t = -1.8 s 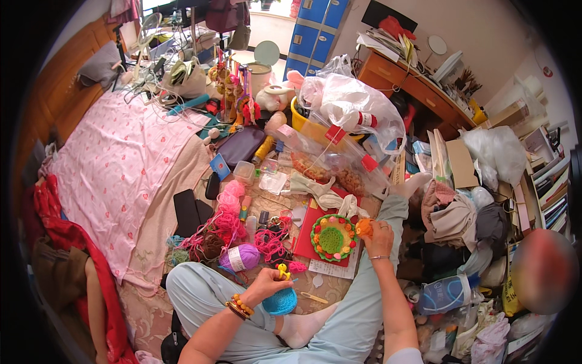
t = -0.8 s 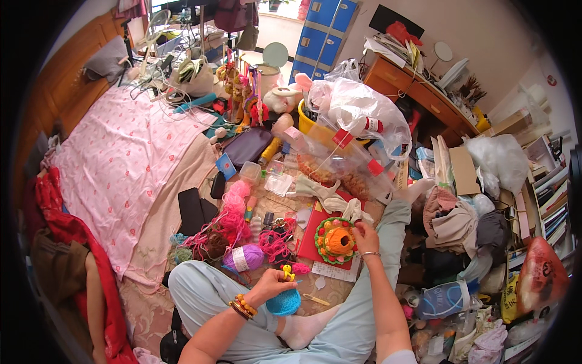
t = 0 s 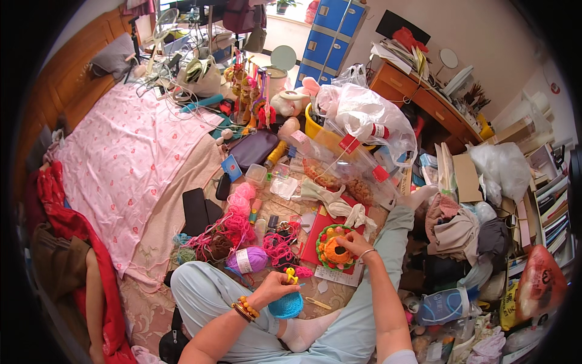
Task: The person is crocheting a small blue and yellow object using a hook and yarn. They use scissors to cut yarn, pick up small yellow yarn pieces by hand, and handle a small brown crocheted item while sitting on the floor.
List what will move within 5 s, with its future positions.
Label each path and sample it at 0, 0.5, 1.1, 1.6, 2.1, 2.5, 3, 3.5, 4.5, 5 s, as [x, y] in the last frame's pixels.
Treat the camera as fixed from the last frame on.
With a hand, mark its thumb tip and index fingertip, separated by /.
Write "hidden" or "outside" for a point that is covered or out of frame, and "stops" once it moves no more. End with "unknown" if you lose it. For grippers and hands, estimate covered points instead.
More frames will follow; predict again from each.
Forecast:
red-handled scissors: hidden hidden hidden hidden [351, 268] [324, 300] [313, 308] [316, 306] [330, 220] [334, 213]
blue crocheted disc: [286, 305] [287, 304] [286, 301] [285, 298] [282, 298] [282, 298] [283, 301] [283, 306] [282, 293] [280, 291]
left hand: [300, 287]/[296, 288] [300, 287]/[298, 287] [298, 280]/[298, 282] [292, 277]/[296, 280] [288, 274]/[291, 276] [289, 276]/[291, 277] [291, 279]/[293, 280] [294, 288]/[296, 289] [288, 276]/[290, 271] [287, 278]/[287, 268]
right hand: [336, 239]/[344, 239] [347, 226]/[352, 226] [337, 223]/[339, 221] [336, 214]/[339, 213] [368, 270]/[361, 271] [341, 304]/[324, 298] [334, 306]/[310, 301] [332, 290]/[305, 304] [329, 226]/[336, 218] [311, 243]/[318, 239]

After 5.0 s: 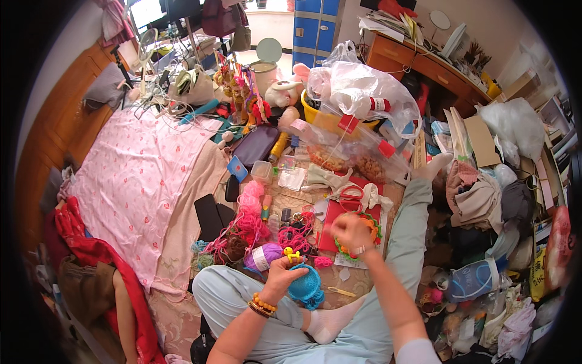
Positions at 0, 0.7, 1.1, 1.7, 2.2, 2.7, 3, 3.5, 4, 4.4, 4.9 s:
blue crocheted disc: [303, 283] [327, 293] [336, 297] [324, 304] [322, 300] [319, 299] [319, 300] [320, 300] [315, 293] [323, 315] [325, 318]
left hand: [308, 270]/[308, 259] [302, 264]/[303, 254] [301, 267]/[303, 259] [321, 284]/[328, 273] [319, 283]/[321, 278] [323, 288]/[326, 282] [322, 287]/[326, 283] [321, 289]/[320, 285] [317, 286]/[317, 284] [321, 308]/[323, 304] [325, 308]/[325, 306]
right hand: [328, 231]/[336, 226] [336, 280]/[334, 278] [345, 283]/[343, 281] [330, 291]/[328, 290] [333, 287]/[330, 286] [330, 286]/[328, 285] [328, 287]/[327, 285] [328, 287]/[327, 286] [342, 279]/[340, 278] [340, 272]/[339, 269] [321, 271]/[321, 268]

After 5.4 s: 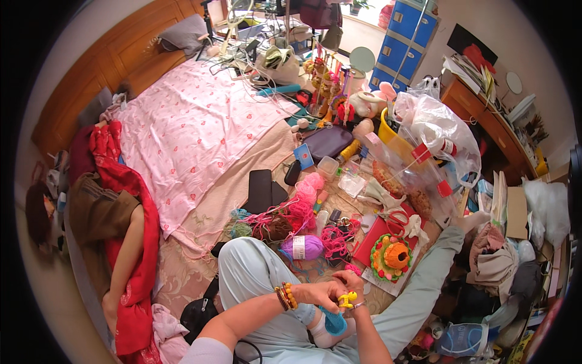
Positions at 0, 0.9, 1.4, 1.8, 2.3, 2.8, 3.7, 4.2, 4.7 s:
blue crocheted disc: [334, 321] [314, 317] [322, 310] [334, 295] [315, 284] [314, 284] [316, 287] [303, 275] [286, 254]
brown yarn bundle: [276, 228] [314, 213] [353, 233] [361, 241] [357, 249] [335, 260] [333, 264] [327, 251] [303, 228]
left hand: [338, 311]/[342, 311] [322, 306]/[326, 305] [330, 298]/[335, 297] [338, 280]/[343, 277] [333, 255]/[334, 254] [333, 255]/[333, 249] [337, 266]/[342, 255] [314, 243]/[323, 246] [287, 217]/[299, 224]
right hand: [335, 279]/[335, 273] [328, 214]/[332, 212] [371, 239]/[374, 238] [378, 253]/[380, 249] [366, 270]/[375, 268] [356, 277]/[365, 272] [345, 273]/[351, 267] [371, 273]/[370, 274] [417, 292]/[415, 291]

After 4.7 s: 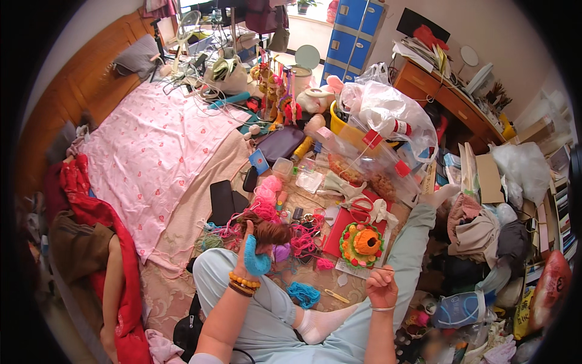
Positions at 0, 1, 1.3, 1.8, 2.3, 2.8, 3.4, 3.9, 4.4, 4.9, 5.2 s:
blue crocheted disc: [255, 258] [154, 239] [220, 284] [297, 311] [302, 305] [308, 303] [311, 304] [310, 299] [309, 296] stops
brown yarn bundle: [267, 231] [180, 212] stops
cream-handled crochet hook: [336, 296] [336, 296] [336, 296] [336, 296] hidden hidden hidden [330, 292] [334, 291] [322, 287] [320, 283]
left hand: [250, 222]/[262, 227] [151, 208]/[142, 206] [234, 251]/[235, 235] [319, 294]/[318, 295] [316, 281]/[316, 281] [309, 276]/[310, 274] [318, 294]/[318, 292] [314, 288]/[316, 286] [312, 284]/[313, 280] stops
right hand: [393, 274]/[391, 273] [379, 286]/[380, 285] [341, 303]/[342, 302] [336, 291]/[336, 290] [315, 292]/[321, 275] [316, 296]/[322, 285] [320, 295]/[324, 290] [332, 291]/[336, 284] [337, 288]/[337, 283] [325, 298]/[319, 285] [325, 296]/[321, 283]

